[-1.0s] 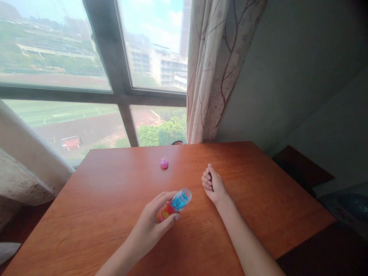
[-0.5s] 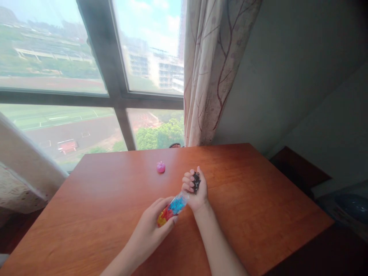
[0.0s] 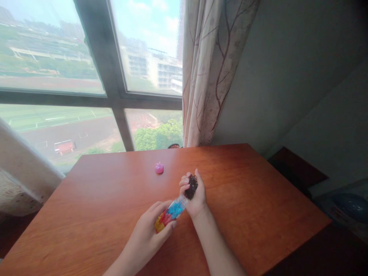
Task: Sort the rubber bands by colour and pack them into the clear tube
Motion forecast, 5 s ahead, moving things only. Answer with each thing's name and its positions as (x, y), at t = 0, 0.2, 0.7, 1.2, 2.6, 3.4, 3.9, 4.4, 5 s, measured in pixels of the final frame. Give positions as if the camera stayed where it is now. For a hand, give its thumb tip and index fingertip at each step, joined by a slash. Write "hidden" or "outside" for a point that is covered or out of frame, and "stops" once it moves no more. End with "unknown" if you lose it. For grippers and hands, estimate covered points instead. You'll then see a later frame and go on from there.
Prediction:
bunch of black rubber bands: (191, 187) (192, 187) (190, 187) (191, 187) (189, 189) (187, 190) (188, 191) (185, 193) (185, 193)
right hand: (194, 169)/(191, 177) (194, 169)/(192, 177) (191, 169)/(189, 173) (194, 168)/(191, 175) (196, 171)/(188, 182) (191, 171)/(187, 178) (195, 171)/(188, 183) stops

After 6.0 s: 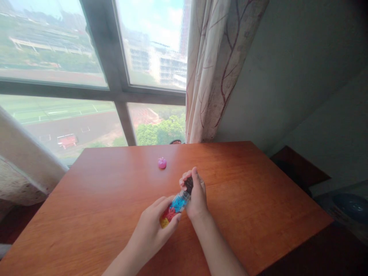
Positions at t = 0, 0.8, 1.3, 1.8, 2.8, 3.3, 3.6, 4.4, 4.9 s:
bunch of black rubber bands: (188, 186) (186, 189) (185, 187) (183, 197) (186, 190) (184, 198) (186, 197) (190, 194) (190, 193)
left hand: (178, 213)/(184, 200) (177, 210)/(181, 198) (177, 209)/(180, 198) (176, 212)/(180, 205) (175, 209)/(178, 205) (173, 212)/(176, 208) (174, 211)/(177, 207) (172, 216)/(180, 203) (173, 216)/(181, 203)
right hand: (195, 168)/(189, 180) (190, 171)/(186, 174) (187, 177)/(185, 175) (181, 188)/(185, 184) (190, 174)/(183, 171) (180, 191)/(184, 183) (184, 187)/(186, 186) (196, 169)/(193, 173) (197, 169)/(191, 175)

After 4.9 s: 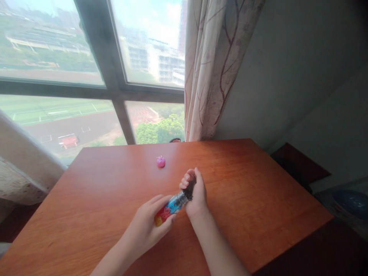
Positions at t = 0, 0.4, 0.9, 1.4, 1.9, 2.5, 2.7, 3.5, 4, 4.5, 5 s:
bunch of black rubber bands: (189, 191) (187, 191) (187, 191) (186, 193) (186, 187) (181, 193) (180, 196) (187, 190) (182, 191) (179, 194) (175, 192)
left hand: (171, 215)/(180, 202) (172, 213)/(179, 199) (173, 214)/(179, 200) (172, 216)/(178, 207) (174, 211)/(180, 197) (171, 209)/(176, 199) (170, 211)/(174, 202) (170, 215)/(179, 200) (173, 210)/(178, 199) (171, 209)/(174, 201) (167, 208)/(172, 193)
right hand: (195, 167)/(190, 173) (194, 169)/(187, 174) (192, 167)/(187, 173) (193, 166)/(187, 176) (191, 177)/(191, 167) (181, 182)/(185, 179) (176, 189)/(180, 184) (195, 168)/(186, 173) (190, 177)/(182, 172) (180, 188)/(181, 177) (174, 195)/(174, 186)

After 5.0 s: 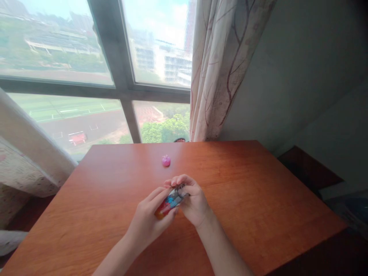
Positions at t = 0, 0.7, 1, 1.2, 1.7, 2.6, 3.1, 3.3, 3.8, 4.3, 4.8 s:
clear tube of coloured rubber bands: (170, 202) (172, 202) (172, 202) (171, 203) (171, 200) (164, 195) (163, 194) (162, 194) (163, 194) (164, 197) (167, 199)
bunch of black rubber bands: (181, 191) (185, 189) (179, 195) (178, 196) (180, 192) (172, 186) (171, 185) (171, 185) (172, 185) (173, 188) (177, 194)
single black rubber band: hidden hidden hidden hidden hidden (163, 241) (163, 241) (158, 233) (171, 210) (184, 187) (178, 192)
single black rubber band: hidden hidden hidden hidden hidden (167, 211) (167, 211) (167, 211) (167, 214) (186, 187) (181, 192)
left hand: (171, 207)/(177, 192) (175, 208)/(180, 196) (175, 207)/(180, 195) (175, 208)/(180, 195) (176, 206)/(179, 193) (168, 199)/(171, 185) (167, 199)/(170, 184) (167, 199)/(170, 184) (166, 200)/(169, 185) (169, 200)/(172, 187) (169, 205)/(176, 191)
right hand: (179, 194)/(180, 185) (196, 169)/(186, 181) (185, 178)/(167, 181) (182, 180)/(167, 174) (205, 164)/(180, 161) (181, 206)/(175, 213) (163, 247)/(158, 240) (168, 230)/(164, 234) (172, 216)/(165, 215) (186, 189)/(187, 188) (184, 193)/(183, 191)

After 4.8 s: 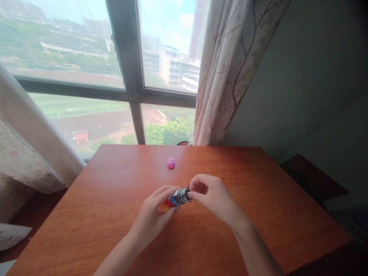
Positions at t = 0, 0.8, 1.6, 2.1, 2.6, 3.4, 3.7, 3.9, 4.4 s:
clear tube of coloured rubber bands: (174, 200) (176, 204) (173, 200) (172, 199) (172, 196) (167, 194) (171, 196) stops
pink tube cap: (171, 163) (171, 163) (171, 163) (171, 163) (171, 163) (185, 173) (190, 175) (190, 177) (187, 182)
bunch of black rubber bands: (183, 195) (186, 201) (181, 195) (181, 194) (178, 189) (172, 184) (178, 188) (179, 188) (181, 190)
left hand: (175, 206)/(183, 193) (178, 210)/(186, 196) (177, 207)/(184, 193) (177, 205)/(183, 191) (176, 201)/(179, 186) (174, 196)/(175, 182) (177, 200)/(178, 184) (177, 200)/(178, 188) (178, 201)/(179, 190)
right hand: (190, 195)/(190, 193) (194, 200)/(191, 198) (192, 193)/(187, 199) (192, 192)/(184, 193) (188, 170)/(184, 170) (184, 172)/(186, 164) (195, 176)/(193, 167) (193, 177)/(189, 171) (185, 184)/(184, 177)

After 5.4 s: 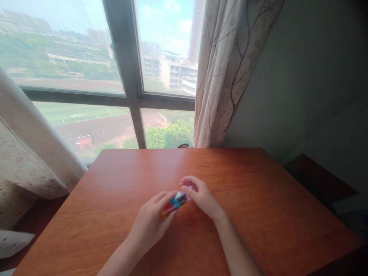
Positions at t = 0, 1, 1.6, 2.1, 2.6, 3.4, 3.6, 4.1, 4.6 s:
clear tube of coloured rubber bands: (174, 204) (171, 201) (169, 196) (178, 193) (205, 184) (207, 182) stops
pink tube cap: (188, 192) (186, 190) (181, 182) (174, 171) (200, 168) stops
bunch of black rubber bands: (181, 198) (180, 195) (176, 189) (176, 179) (202, 173) stops
left hand: (173, 210)/(181, 195) (175, 205)/(177, 194) (173, 200)/(172, 188) (174, 201)/(173, 183) (175, 206)/(177, 199) (176, 205)/(177, 199) (176, 205)/(178, 199) (173, 199)/(174, 188) (164, 199)/(168, 192)
right hand: (183, 188)/(181, 184) (185, 192)/(182, 184) (183, 182)/(183, 174) (177, 204)/(182, 183) (204, 188)/(208, 176) (204, 187)/(210, 175) (204, 187)/(210, 176) (186, 194)/(186, 181) (171, 197)/(164, 191)

